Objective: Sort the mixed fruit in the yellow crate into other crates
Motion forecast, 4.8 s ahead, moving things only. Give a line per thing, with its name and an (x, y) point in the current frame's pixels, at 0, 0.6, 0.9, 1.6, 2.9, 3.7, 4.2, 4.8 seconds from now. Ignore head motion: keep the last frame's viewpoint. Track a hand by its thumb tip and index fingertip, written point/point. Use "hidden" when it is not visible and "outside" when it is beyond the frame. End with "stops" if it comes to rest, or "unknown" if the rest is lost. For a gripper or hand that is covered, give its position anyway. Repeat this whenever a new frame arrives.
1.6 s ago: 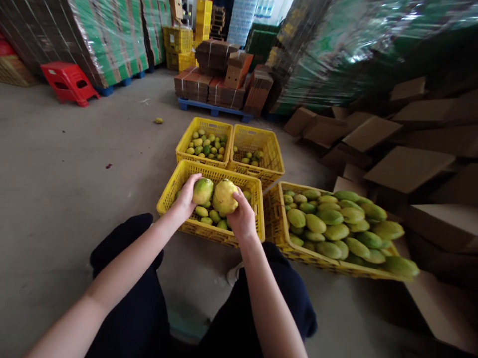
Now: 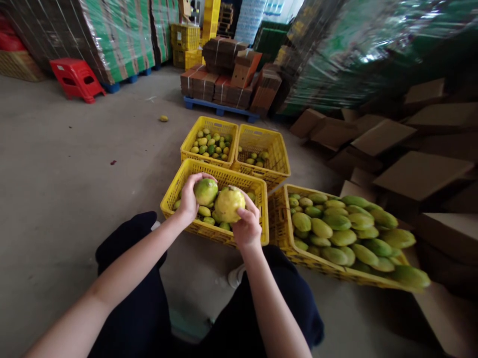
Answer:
small green-yellow papaya: (205, 191) (209, 184) (212, 184) (218, 185) (215, 185) (220, 201) (217, 208) (216, 209)
bumpy yellow-green papaya: (229, 204) (239, 199) (239, 200) (247, 202) (244, 214) (241, 213) (237, 218) (234, 219)
left hand: (201, 173)/(210, 180) (208, 172)/(219, 181) (210, 173)/(224, 182) (214, 176)/(223, 174) (210, 172)/(227, 170) (224, 184)/(232, 197) (220, 190)/(231, 203) (223, 195)/(230, 204)
right hand: (238, 207)/(234, 192) (251, 194)/(239, 190) (250, 194)/(240, 191) (257, 187)/(250, 188) (260, 195)/(239, 197) (258, 201)/(241, 197) (251, 209)/(235, 202) (246, 211)/(233, 203)

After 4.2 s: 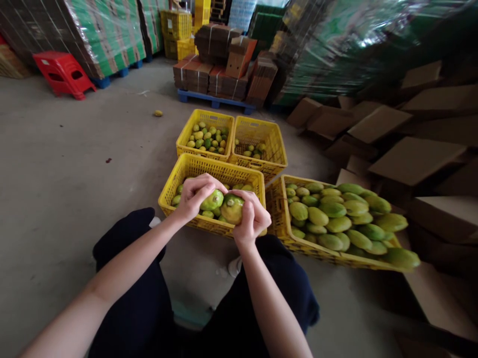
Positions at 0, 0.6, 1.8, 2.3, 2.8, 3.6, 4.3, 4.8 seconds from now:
small green-yellow papaya: (212, 200) (212, 201) (210, 200) (211, 199) (203, 189) (201, 178) (201, 176) (207, 175)
bumpy yellow-green papaya: (233, 209) (230, 210) (229, 210) (230, 209) (231, 199) (233, 188) (243, 193) (238, 193)
left hand: (215, 182)/(226, 194) (218, 186)/(226, 196) (215, 185)/(228, 196) (215, 179)/(225, 193) (199, 175)/(203, 178) (196, 174)/(203, 166) (198, 164)/(213, 167) (204, 165)/(213, 164)

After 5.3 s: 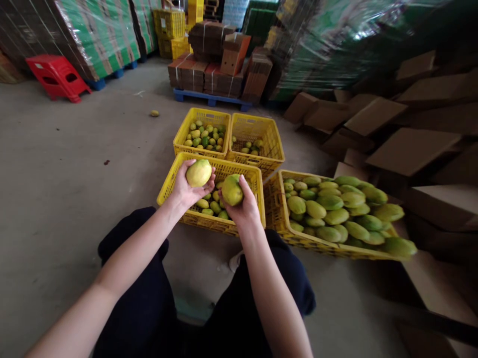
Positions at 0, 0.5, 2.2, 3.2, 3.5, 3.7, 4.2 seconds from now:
small green-yellow papaya: (199, 173) (203, 172) (211, 166) (217, 175) (215, 172) (215, 169) (206, 175)
bumpy yellow-green papaya: (232, 190) (234, 189) (231, 184) (241, 176) (239, 176) (242, 176) (241, 183)
left hand: (196, 161)/(209, 162) (198, 166)/(209, 161) (219, 172)/(207, 158) (211, 188)/(222, 166) (221, 185)/(220, 163) (223, 185)/(214, 159) (202, 157)/(215, 163)
right hand: (236, 173)/(236, 179) (243, 177)/(235, 177) (240, 174)/(244, 176) (231, 184)/(242, 175) (231, 182)/(241, 172) (235, 182)/(247, 168) (254, 173)/(251, 173)

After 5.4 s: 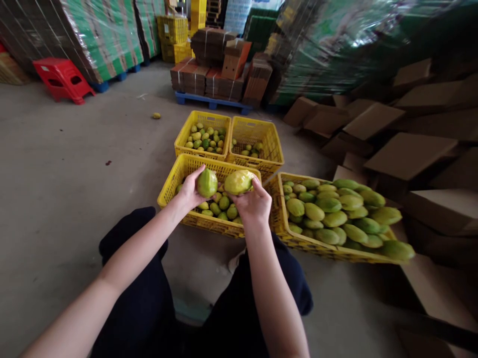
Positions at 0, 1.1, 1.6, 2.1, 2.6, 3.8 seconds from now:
small green-yellow papaya: (207, 183) (203, 181) (202, 182) (204, 182) (200, 192) (205, 181)
bumpy yellow-green papaya: (239, 182) (238, 192) (239, 194) (240, 193) (237, 214) (228, 193)
left hand: (208, 164)/(213, 172) (203, 168)/(213, 170) (202, 171)/(215, 169) (204, 170)/(212, 166) (207, 172)/(207, 185) (201, 176)/(210, 172)
right hand: (251, 179)/(253, 176) (246, 175)/(237, 179) (250, 179)/(239, 179) (252, 184)/(243, 180) (250, 198)/(236, 201) (234, 189)/(233, 181)

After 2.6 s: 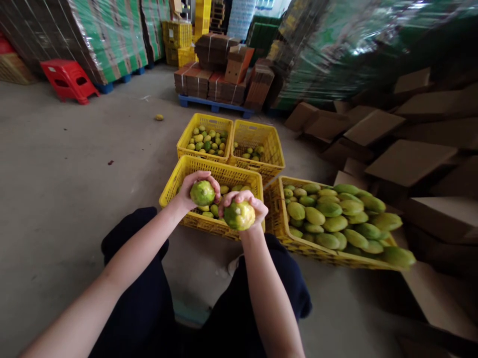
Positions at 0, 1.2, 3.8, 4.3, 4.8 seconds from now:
small green-yellow papaya: (202, 193) (207, 183) hidden hidden hidden
bumpy yellow-green papaya: (239, 215) (229, 195) (256, 149) hidden hidden
left hand: (210, 173)/(210, 186) (202, 178)/(212, 173) (169, 200)/(170, 196) (174, 203)/(174, 197) (183, 210)/(183, 210)
right hand: (252, 199)/(238, 202) (235, 191)/(234, 183) (265, 156)/(257, 156) (252, 188)/(253, 185) (254, 184)/(251, 184)

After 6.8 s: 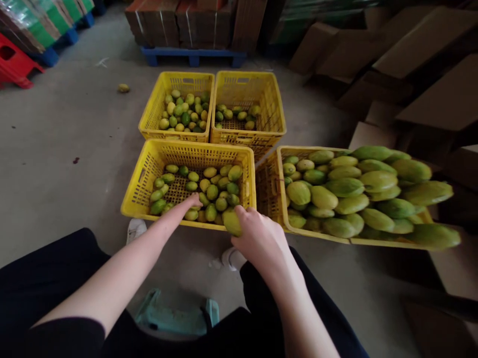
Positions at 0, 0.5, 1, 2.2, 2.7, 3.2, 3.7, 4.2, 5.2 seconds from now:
smooth green papaya: (232, 222) (239, 230) (226, 201) (168, 202) (150, 213) (167, 199) (181, 187) (179, 185) (122, 208)
oval yellowish papaya: hidden hidden (182, 160) (120, 211) (112, 207) (137, 186) (142, 177) (143, 176) hidden
right hand: (239, 235)/(234, 220) (245, 242)/(241, 226) (228, 218)/(228, 198) (183, 182)/(162, 179) (167, 201)/(148, 190) unknown

